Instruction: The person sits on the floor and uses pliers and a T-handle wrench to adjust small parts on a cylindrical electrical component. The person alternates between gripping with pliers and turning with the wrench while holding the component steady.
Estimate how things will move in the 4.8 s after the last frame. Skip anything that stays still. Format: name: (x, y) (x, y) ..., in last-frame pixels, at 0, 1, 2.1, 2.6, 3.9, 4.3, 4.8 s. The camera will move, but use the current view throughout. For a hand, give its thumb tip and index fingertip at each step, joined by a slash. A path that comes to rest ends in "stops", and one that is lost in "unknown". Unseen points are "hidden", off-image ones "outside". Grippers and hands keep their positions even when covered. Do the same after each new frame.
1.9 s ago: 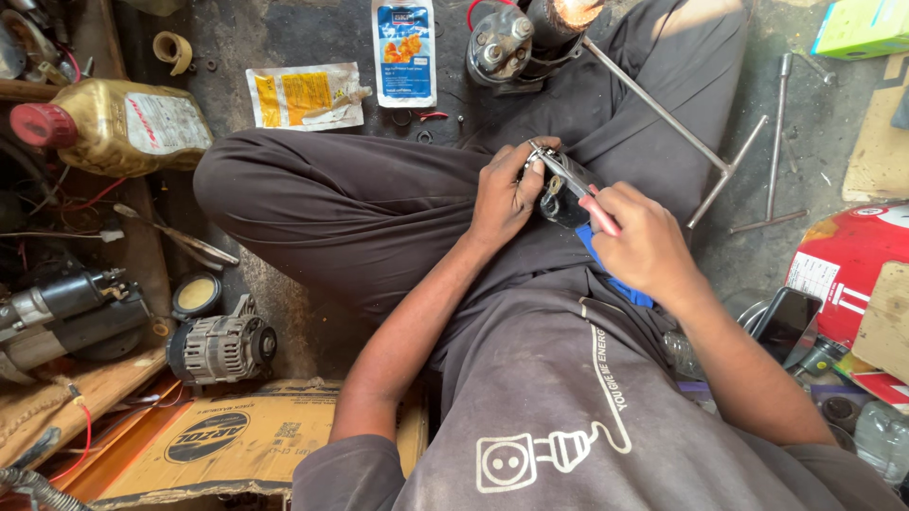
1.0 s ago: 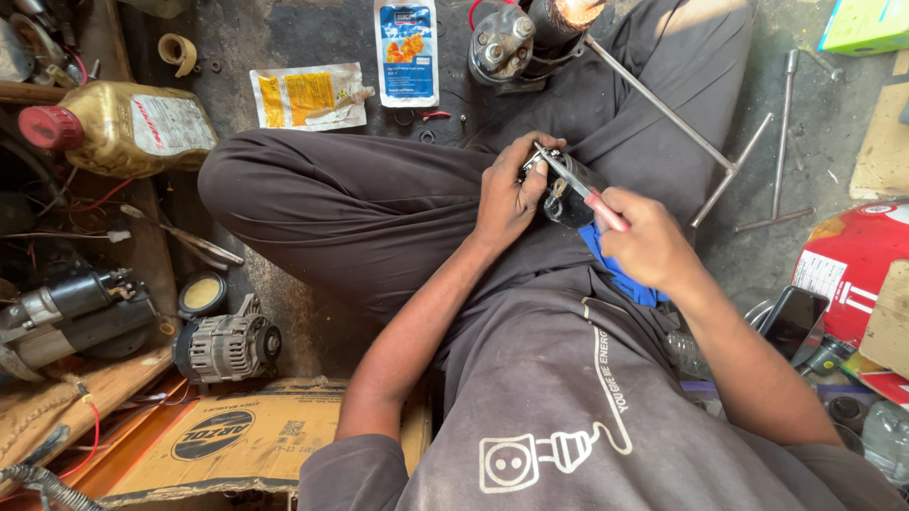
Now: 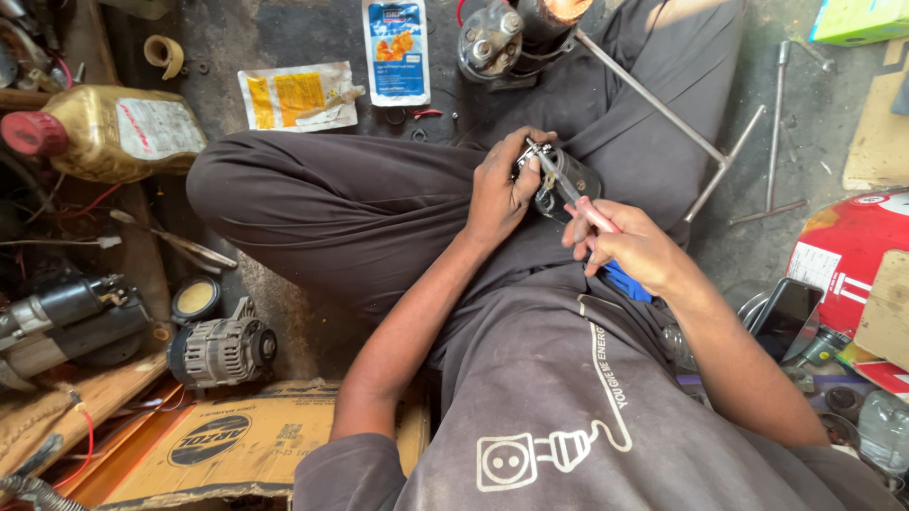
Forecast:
right hand: (590, 251)/(572, 239) (589, 217)/(594, 216) (597, 236)/(588, 226) (598, 247)/(585, 228) (588, 249)/(574, 240) (595, 228)/(586, 210) (593, 250)/(583, 238)

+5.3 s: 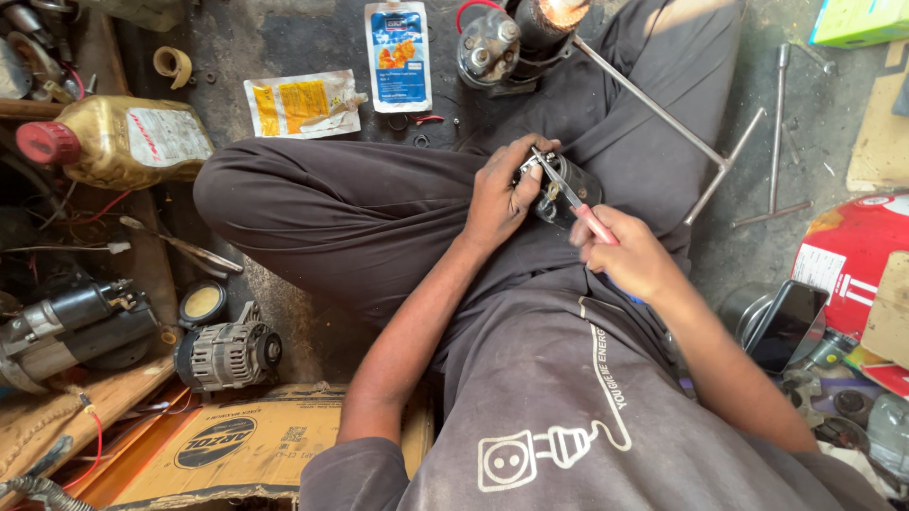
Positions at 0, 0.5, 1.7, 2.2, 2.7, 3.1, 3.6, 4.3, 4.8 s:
right hand: (583, 255)/(572, 242) (594, 230)/(593, 221) (584, 256)/(575, 245) (591, 259)/(572, 243) (592, 232)/(588, 227) (588, 260)/(583, 238) (592, 244)/(579, 246) stops

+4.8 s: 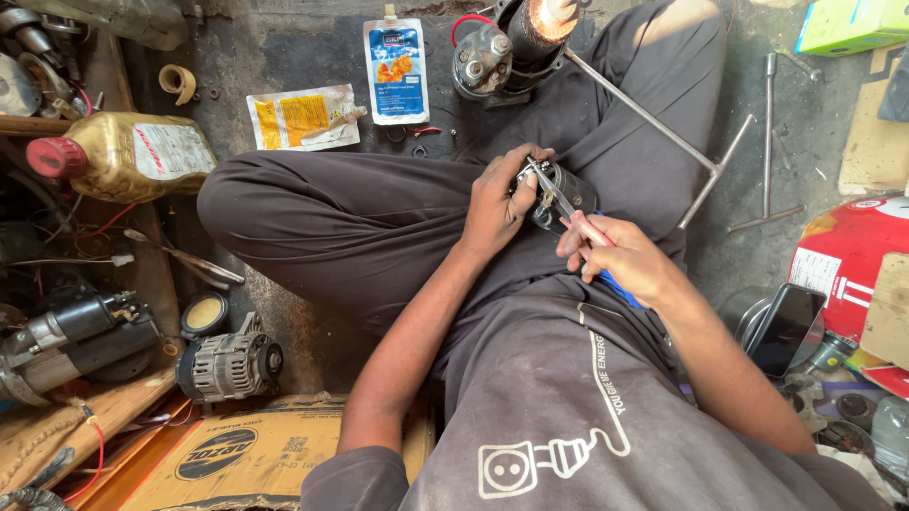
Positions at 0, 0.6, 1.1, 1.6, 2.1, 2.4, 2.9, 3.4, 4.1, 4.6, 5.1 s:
right hand: (587, 255)/(574, 249) (581, 265)/(568, 247) (589, 234)/(591, 231) (591, 268)/(581, 264) (581, 255)/(569, 249) (592, 267)/(587, 251) (586, 258)/(568, 243) (591, 229)/(599, 228) (594, 234)/(598, 233) (578, 262)/(579, 250) (587, 268)/(571, 250)

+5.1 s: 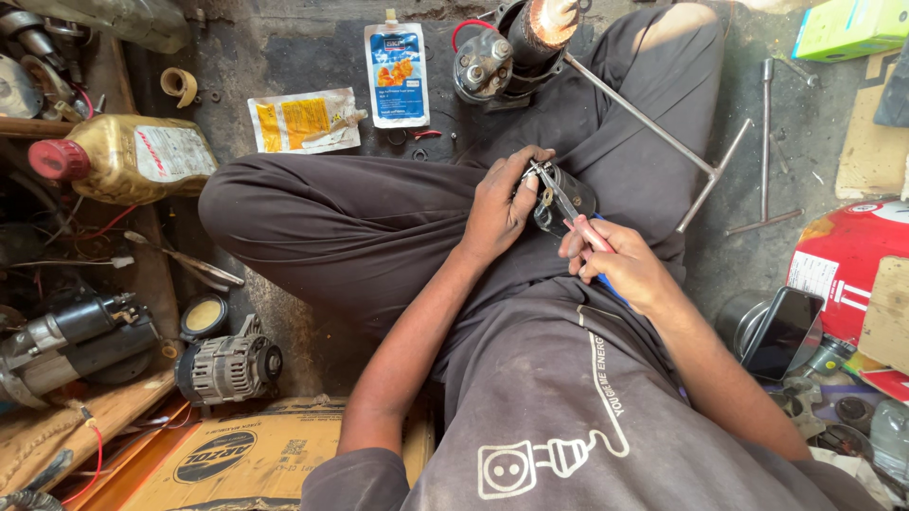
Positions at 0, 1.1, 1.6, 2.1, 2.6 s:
right hand: (586, 271)/(570, 252) (596, 250)/(586, 239) (596, 243)/(587, 226) (587, 266)/(580, 257) (607, 256)/(588, 250)

